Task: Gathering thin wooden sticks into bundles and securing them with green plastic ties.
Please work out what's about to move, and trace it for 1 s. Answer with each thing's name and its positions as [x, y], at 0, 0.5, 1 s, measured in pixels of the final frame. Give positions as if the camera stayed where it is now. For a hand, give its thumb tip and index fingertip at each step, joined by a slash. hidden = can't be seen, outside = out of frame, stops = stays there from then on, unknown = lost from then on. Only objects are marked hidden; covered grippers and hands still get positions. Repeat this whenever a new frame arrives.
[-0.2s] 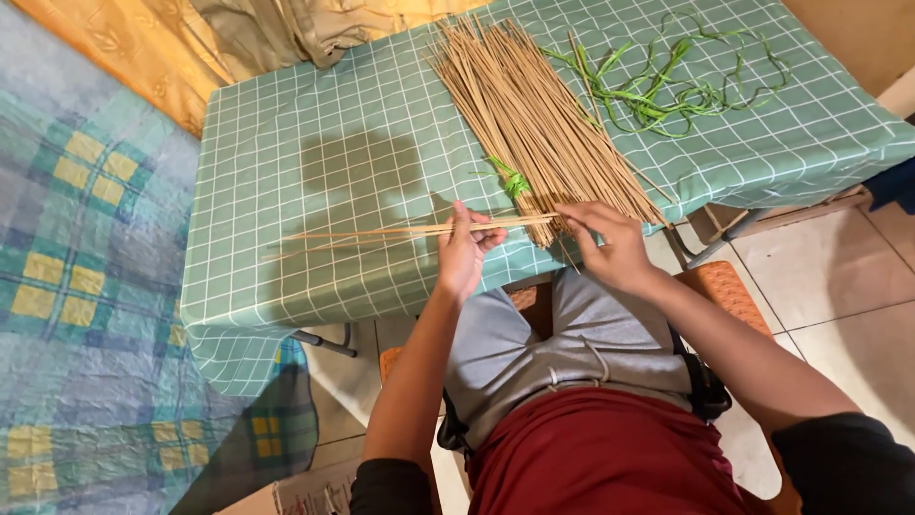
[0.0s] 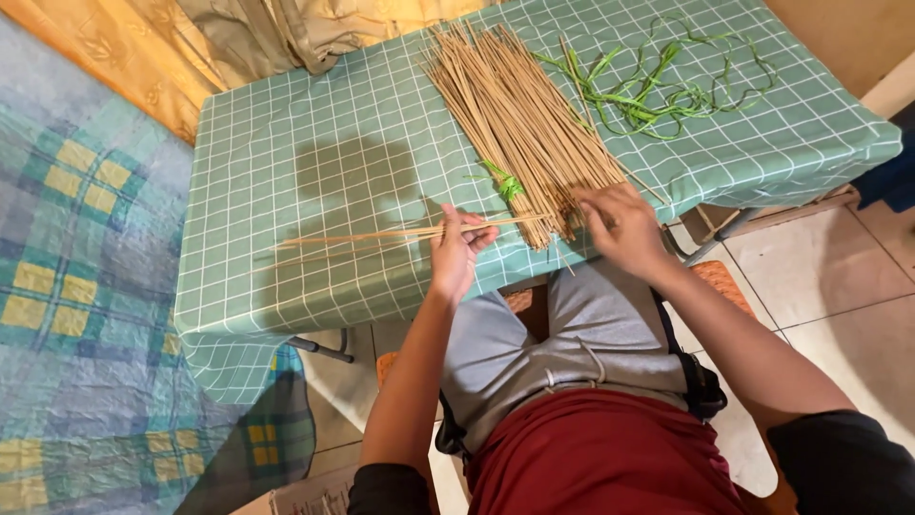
right hand: [581, 206]/[578, 199] [605, 196]/[612, 186] [640, 167]/[636, 159]

